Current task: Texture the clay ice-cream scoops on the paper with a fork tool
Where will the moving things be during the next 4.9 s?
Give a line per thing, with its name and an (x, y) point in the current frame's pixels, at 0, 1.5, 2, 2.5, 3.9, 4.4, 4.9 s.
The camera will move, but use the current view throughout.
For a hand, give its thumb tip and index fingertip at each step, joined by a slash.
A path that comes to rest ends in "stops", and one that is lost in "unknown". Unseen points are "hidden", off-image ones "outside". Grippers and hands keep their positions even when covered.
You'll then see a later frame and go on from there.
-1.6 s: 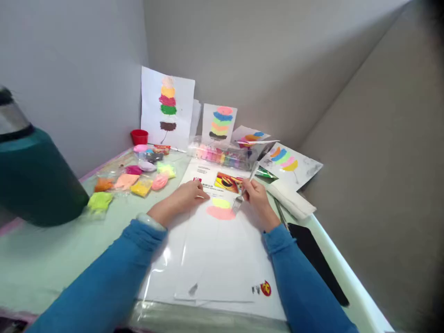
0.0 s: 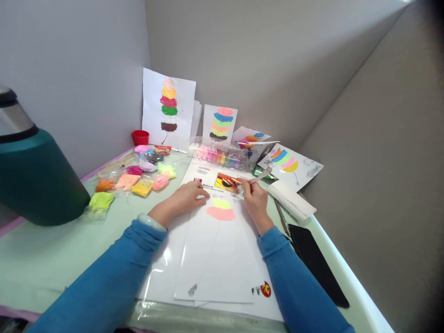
metal fork: (253, 181) (251, 181) (254, 182) hidden (241, 187) stops
paper sheet with yellow and pink clay scoops: (218, 242) (223, 240) (209, 234) stops
left hand: (204, 200)/(210, 198) (201, 199)/(205, 197) (196, 192)/(201, 189) stops
right hand: (246, 181)/(243, 186) (237, 185)/(235, 186) (238, 184)/(235, 188) unknown

